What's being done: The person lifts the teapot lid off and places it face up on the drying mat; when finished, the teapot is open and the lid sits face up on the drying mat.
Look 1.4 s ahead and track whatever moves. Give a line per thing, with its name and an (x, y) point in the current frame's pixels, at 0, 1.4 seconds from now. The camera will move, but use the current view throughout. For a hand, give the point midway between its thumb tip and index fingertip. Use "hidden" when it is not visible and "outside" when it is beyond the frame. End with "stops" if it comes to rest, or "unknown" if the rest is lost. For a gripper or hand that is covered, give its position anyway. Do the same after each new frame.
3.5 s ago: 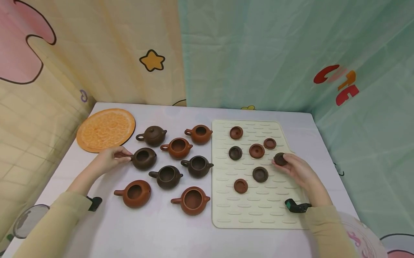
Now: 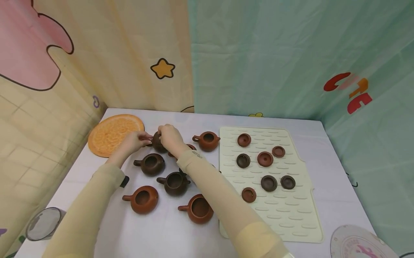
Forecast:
larger dark brown teapot lid: (159, 136) (292, 183)
right hand: (157, 136) (294, 178)

